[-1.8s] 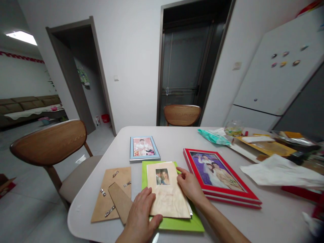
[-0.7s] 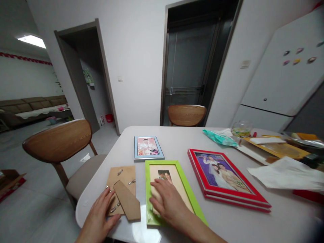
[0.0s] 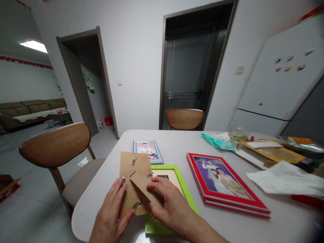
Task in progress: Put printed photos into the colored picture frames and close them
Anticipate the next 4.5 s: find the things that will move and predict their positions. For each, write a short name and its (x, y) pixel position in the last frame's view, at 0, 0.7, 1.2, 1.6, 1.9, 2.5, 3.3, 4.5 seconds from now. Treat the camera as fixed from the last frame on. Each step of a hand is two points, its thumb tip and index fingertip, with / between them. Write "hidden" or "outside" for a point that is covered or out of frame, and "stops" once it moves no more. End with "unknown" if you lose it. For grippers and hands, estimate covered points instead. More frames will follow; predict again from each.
green picture frame: (170, 196) (170, 196) (167, 191) (167, 191) (166, 192) (165, 192) (166, 193) (164, 188)
larger brown backing board with stand: (136, 184) (166, 194) (166, 191) (165, 191) (165, 191) (165, 191) (165, 192) (163, 187)
left hand: (129, 207)/(127, 187) (171, 240)/(165, 204) (159, 232)/(159, 220) (159, 232)/(159, 219) (158, 230)/(160, 220) (158, 231)/(160, 218) (157, 232)/(159, 219) (157, 223)/(153, 215)
right hand: (154, 205)/(146, 191) (181, 214)/(173, 201) (180, 194)/(175, 189) (182, 190)/(177, 191) (175, 197)/(171, 194) (173, 218)/(165, 220) (158, 185)/(155, 184) (179, 164)/(175, 163)

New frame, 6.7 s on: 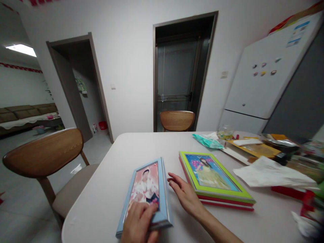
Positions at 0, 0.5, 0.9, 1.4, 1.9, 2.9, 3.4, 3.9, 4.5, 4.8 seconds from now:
light blue picture frame: (145, 194) (151, 186) (153, 189) (156, 188) (156, 188) (158, 190) (157, 190) (156, 190) (164, 190) (159, 191)
pink portrait photo with cream back: (145, 192) hidden hidden hidden hidden hidden hidden hidden (159, 186) (159, 186)
smaller brown backing board with stand: hidden (152, 183) (153, 186) (154, 184) (156, 185) (156, 187) (156, 187) (155, 188) (135, 186) (114, 195)
left hand: (155, 225)/(157, 207) (139, 205)/(130, 190) (149, 219)/(150, 205) (150, 219)/(150, 212) (149, 217)/(149, 212) (150, 221)/(149, 212) (150, 220)/(148, 212) (148, 221)/(149, 212) (124, 189)/(120, 183) (102, 196)/(101, 191)
right hand: (170, 181)/(167, 173) (159, 195)/(154, 187) (160, 206)/(154, 197) (150, 194)/(146, 190) (144, 185)/(143, 185) (159, 176)/(155, 174) (154, 172)/(152, 167) (159, 200)/(158, 187) (164, 188)/(160, 179) (176, 190)/(172, 178)

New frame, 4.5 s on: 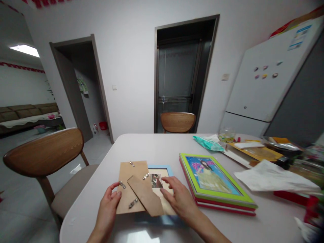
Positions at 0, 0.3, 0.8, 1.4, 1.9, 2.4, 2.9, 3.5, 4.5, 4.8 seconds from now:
light blue picture frame: (164, 192) (159, 193) (161, 192) (158, 196) stops
pink portrait photo with cream back: (161, 186) (161, 186) (156, 189) (129, 192) (134, 194) (130, 178) (166, 193) (158, 192) stops
smaller brown backing board with stand: (135, 187) (114, 196) (109, 197) (109, 197) (109, 197) (109, 197) (109, 197) (109, 197) (112, 199) (111, 199)
left hand: (123, 190)/(120, 184) (101, 197)/(100, 191) (165, 215)/(156, 188) (116, 205)/(110, 194) (129, 221)/(131, 201) (126, 191)/(125, 179) (151, 215)/(148, 194) (153, 232)/(155, 221) (104, 229)/(102, 210) (103, 229)/(100, 210)
right hand: (164, 190)/(160, 181) (176, 193)/(172, 180) (168, 184)/(169, 167) (175, 193)/(173, 179) (159, 191)/(156, 179) (140, 180)/(140, 170) (176, 182)/(171, 171) (166, 185)/(164, 179) (115, 218)/(116, 199) (115, 221)/(114, 200)

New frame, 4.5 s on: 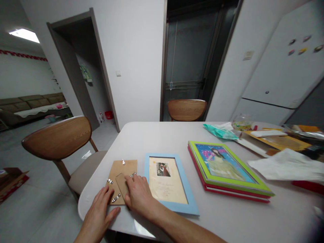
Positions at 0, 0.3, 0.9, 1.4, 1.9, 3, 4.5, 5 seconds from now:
light blue picture frame: (167, 181) (167, 181) (167, 181) (167, 181) (166, 172) (166, 175) hidden hidden
smaller brown backing board with stand: (122, 181) (121, 182) (161, 174) (167, 172) (168, 168) (166, 173) (161, 173) hidden
left hand: (116, 205)/(112, 190) (115, 206)/(111, 190) (157, 197)/(153, 176) (164, 203)/(165, 192) (159, 203)/(162, 195) (159, 205)/(160, 198) unknown
right hand: (125, 197)/(125, 181) (125, 200)/(124, 182) (177, 187)/(169, 181) (178, 190)/(171, 183) (169, 204)/(163, 194) (175, 174)/(173, 172) (160, 155)/(162, 156) unknown

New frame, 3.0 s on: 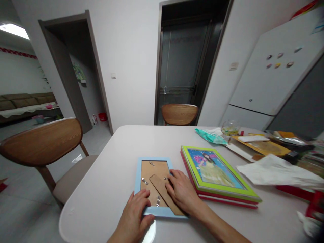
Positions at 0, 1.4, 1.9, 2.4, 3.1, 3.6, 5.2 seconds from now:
green picture frame: (214, 169) (214, 169) (214, 169) (214, 169) (214, 169) (207, 187) (148, 164)
light blue picture frame: (158, 184) hidden hidden (152, 166) (215, 166) (201, 164) (147, 148)
pink portrait photo with cream back: hidden hidden hidden (153, 164) (215, 165) (200, 162) (148, 147)
stack of red picture frames: (222, 200) (222, 200) (222, 200) (222, 200) (222, 200) (205, 192) (148, 168)
right hand: (167, 182)/(165, 179) (153, 161)/(155, 161) unknown

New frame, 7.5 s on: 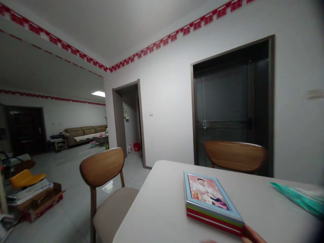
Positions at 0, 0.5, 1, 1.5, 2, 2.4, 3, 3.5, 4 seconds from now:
light blue picture frame: (209, 194) (209, 193) (209, 193) (209, 193) (209, 193) (209, 193) (210, 191) outside outside

